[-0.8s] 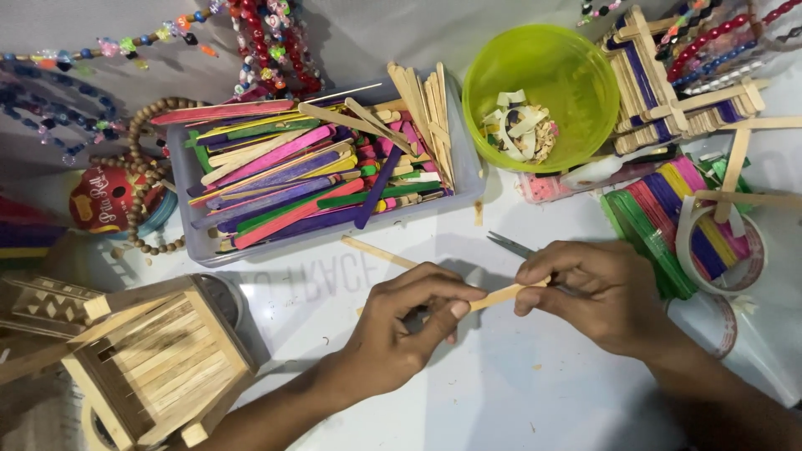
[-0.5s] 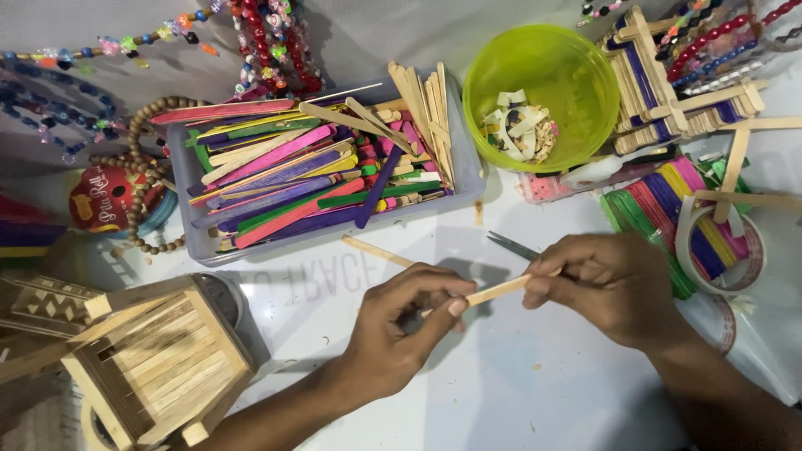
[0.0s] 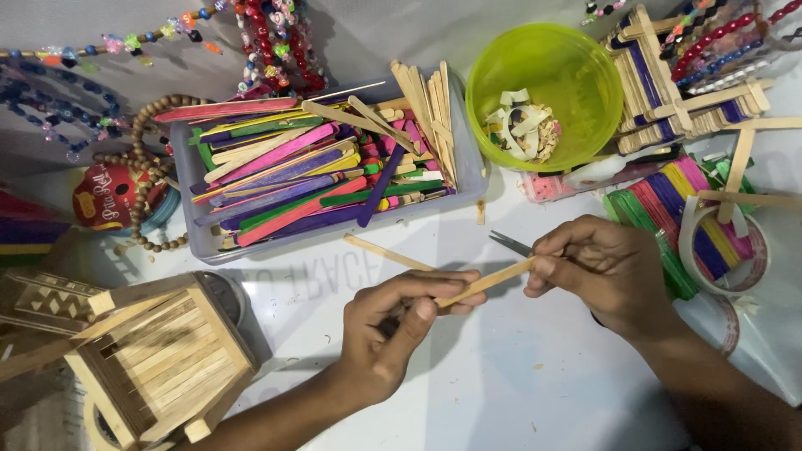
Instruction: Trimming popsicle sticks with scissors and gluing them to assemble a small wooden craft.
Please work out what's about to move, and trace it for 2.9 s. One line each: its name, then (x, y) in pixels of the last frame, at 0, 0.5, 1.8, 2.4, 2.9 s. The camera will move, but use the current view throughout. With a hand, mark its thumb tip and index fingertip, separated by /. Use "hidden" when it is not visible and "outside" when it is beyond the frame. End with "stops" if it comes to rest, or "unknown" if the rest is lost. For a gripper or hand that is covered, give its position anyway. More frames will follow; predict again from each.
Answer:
plain wooden popsicle stick: (486, 282) (508, 303) (434, 268) (460, 282) (460, 283)
black-handled scissors: (526, 251) (526, 251) (575, 295) (524, 303) (523, 303)
left hand: (428, 305)/(460, 292) (483, 323)/(484, 293) (429, 275)/(448, 257) (447, 293)/(475, 266) (449, 293)/(477, 270)
right hand: (536, 267)/(537, 253) (504, 312)/(511, 297) (593, 345)/(571, 280) (536, 363)/(505, 256) (538, 364)/(499, 260)

